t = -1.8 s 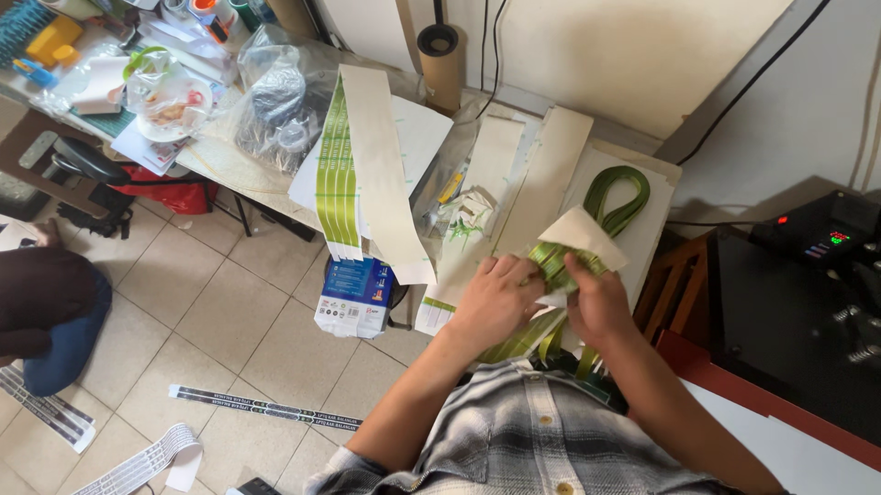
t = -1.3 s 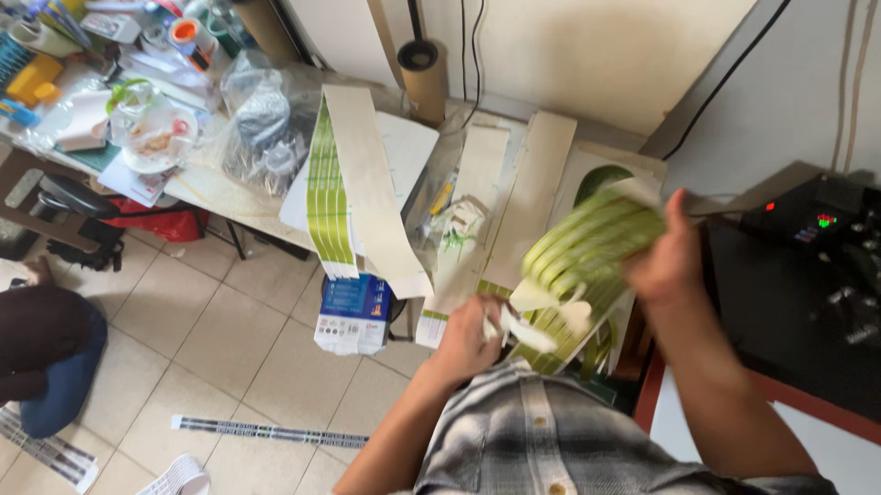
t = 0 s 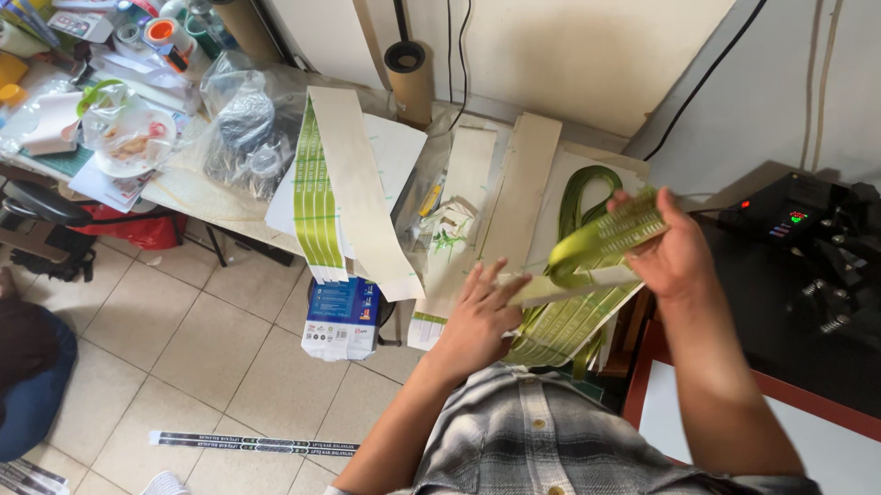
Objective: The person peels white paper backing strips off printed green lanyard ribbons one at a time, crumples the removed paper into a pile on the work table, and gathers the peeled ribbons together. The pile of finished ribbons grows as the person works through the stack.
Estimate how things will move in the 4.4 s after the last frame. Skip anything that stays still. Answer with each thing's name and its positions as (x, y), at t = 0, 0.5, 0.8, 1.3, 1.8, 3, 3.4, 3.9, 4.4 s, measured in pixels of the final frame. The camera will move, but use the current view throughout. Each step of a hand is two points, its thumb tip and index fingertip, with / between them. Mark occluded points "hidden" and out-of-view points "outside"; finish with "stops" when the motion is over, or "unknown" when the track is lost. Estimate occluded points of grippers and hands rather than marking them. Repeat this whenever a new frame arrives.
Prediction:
bunch of green printed lanyard ribbons: (606, 245) (552, 257) (558, 255) (585, 284) (565, 285) (574, 324) (550, 360) (609, 381) (597, 393)
white paper backing strip: (557, 289) (533, 333) (523, 343) (514, 358) (423, 298) (435, 211) (439, 233) stops
white paper backing strip: hidden hidden hidden hidden hidden hidden (579, 342) (552, 320) (597, 357)
left hand: (506, 333)/(510, 321) (520, 336)/(517, 294) (512, 330)/(518, 315) (492, 353)/(504, 322) (423, 291)/(418, 270) (467, 245)/(461, 242) (519, 299)/(582, 322) (583, 315)/(620, 310) (625, 429)/(609, 397)
right hand: (675, 192)/(643, 191) (585, 233)/(550, 223) (561, 257)/(555, 219) (642, 189)/(627, 207) (599, 214)/(581, 238) (574, 318)/(554, 332) (538, 403)/(536, 429) (625, 443)/(620, 434) (595, 380)/(570, 363)

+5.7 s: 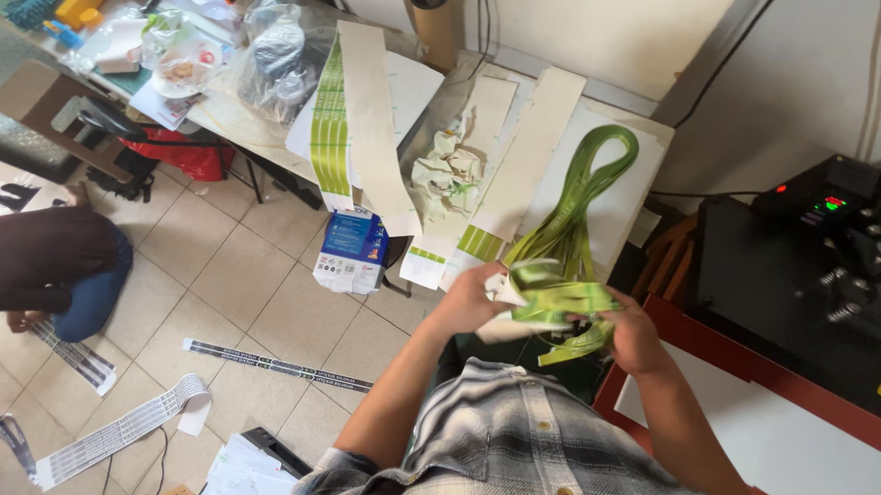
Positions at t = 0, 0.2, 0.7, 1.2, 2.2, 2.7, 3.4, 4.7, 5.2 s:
bunch of green printed lanyard ribbons: (567, 302) (554, 275) (505, 320) (468, 305) (491, 262) (538, 248) (513, 238) (476, 219) (542, 243)
white paper backing strip: (507, 302) (471, 264) (396, 272) (407, 250) (351, 229) (409, 223) (448, 201) (272, 233) (358, 184)
left hand: (518, 304)/(516, 274) (469, 261)/(470, 259) (401, 271)/(408, 233) (405, 258)/(435, 201) (332, 208)/(323, 185) (388, 219)/(408, 200) (455, 252)/(466, 235) (248, 226)/(264, 209) (354, 174)/(351, 156)
right hand: (599, 308)/(573, 294) (612, 290)/(586, 280) (559, 347)/(551, 309) (488, 324)/(458, 302) (520, 265)/(515, 260) (559, 239)/(550, 234) (574, 194)/(545, 202) (502, 218)/(506, 205) (526, 247)/(534, 236)

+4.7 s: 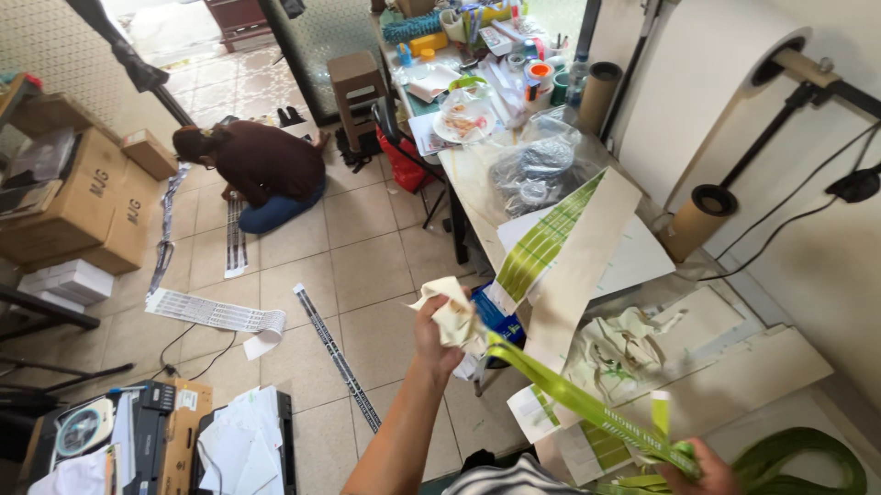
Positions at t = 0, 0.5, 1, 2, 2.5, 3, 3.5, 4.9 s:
bunch of green printed lanyard ribbons: (619, 424) outside outside outside outside outside outside outside
white paper backing strip: (452, 313) (548, 332) (630, 353) (609, 347) stops
left hand: (437, 292)/(457, 286) (549, 316)/(556, 298) (652, 341)/(635, 305) (619, 447)/(620, 439) (604, 455)/(608, 456) (636, 431)/(654, 439) outside (715, 455)/(717, 458)
right hand: (650, 449)/(661, 437) outside/(669, 492) outside outside outside outside outside outside

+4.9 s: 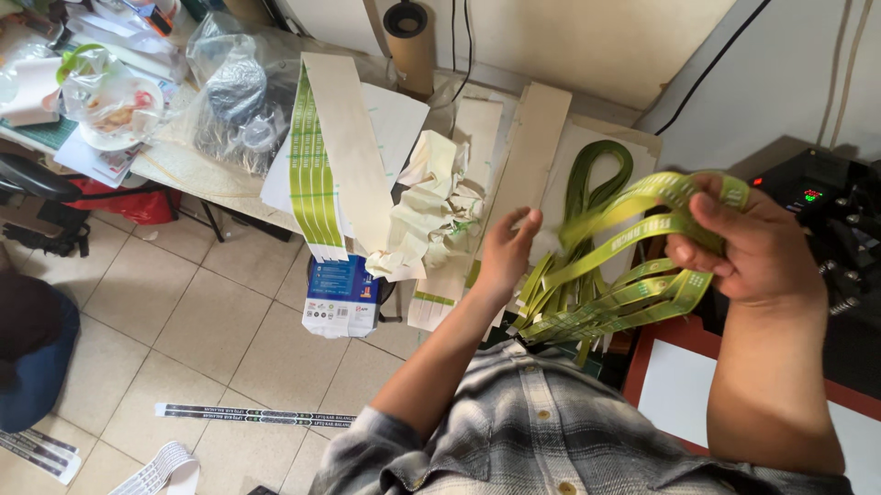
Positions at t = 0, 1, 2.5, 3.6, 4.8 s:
bunch of green printed lanyard ribbons: (647, 247) (611, 279) (784, 429) (715, 386) (641, 216)
left hand: (532, 220)/(536, 219) (563, 275)/(571, 283) (629, 408)/(632, 405) (585, 379)/(586, 373) (440, 240)/(445, 244)
right hand: (707, 198)/(681, 197) (672, 232)/(650, 228) outside (854, 392)/(823, 395) (745, 177)/(724, 179)

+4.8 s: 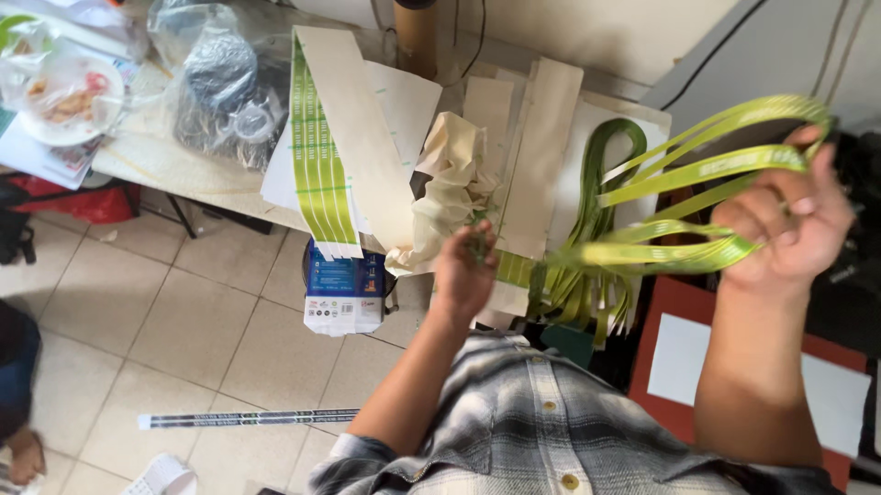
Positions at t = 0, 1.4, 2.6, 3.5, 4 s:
bunch of green printed lanyard ribbons: (702, 199) (762, 195) (765, 247) (694, 318) (690, 341)
left hand: (471, 230)/(475, 233) (475, 223)/(483, 221) (615, 366)/(610, 359) (632, 335)/(635, 331) (667, 360)/(665, 373)
right hand: (818, 157)/(803, 160) outside outside/(818, 210) (738, 267)/(725, 280) (731, 295)/(715, 314)

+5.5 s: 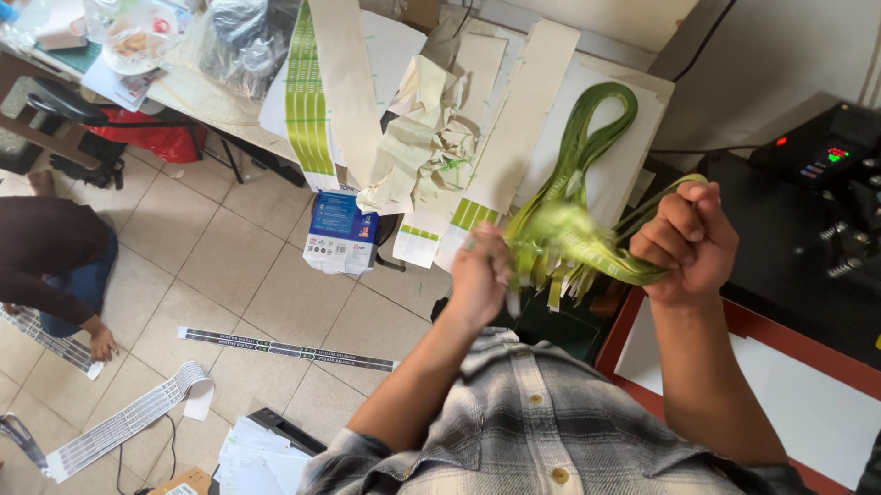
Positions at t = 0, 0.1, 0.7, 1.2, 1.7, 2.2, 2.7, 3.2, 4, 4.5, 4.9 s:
bunch of green printed lanyard ribbons: (606, 247) (606, 247) (608, 267) (588, 242) (557, 236) (619, 255) (647, 215) (624, 217) (513, 262) (495, 273) (535, 310)
left hand: (491, 227)/(498, 232) (464, 218)/(477, 230) (556, 260)/(559, 275) (496, 212)/(499, 219) (443, 193)/(452, 192) (409, 207)/(413, 204) (511, 241)/(523, 239) (456, 206)/(463, 217) (413, 215)/(402, 239) (478, 148)/(481, 152) (477, 152)/(482, 138)
right hand: (710, 191)/(701, 202) (716, 187)/(709, 200) (710, 186)/(699, 207) (698, 186)/(684, 202) (624, 203)/(593, 206) (819, 200)/(761, 206) (853, 153)/(790, 160) (867, 160)/(812, 149) (503, 281)/(553, 289) (509, 297)/(514, 313) (562, 310)/(527, 331)

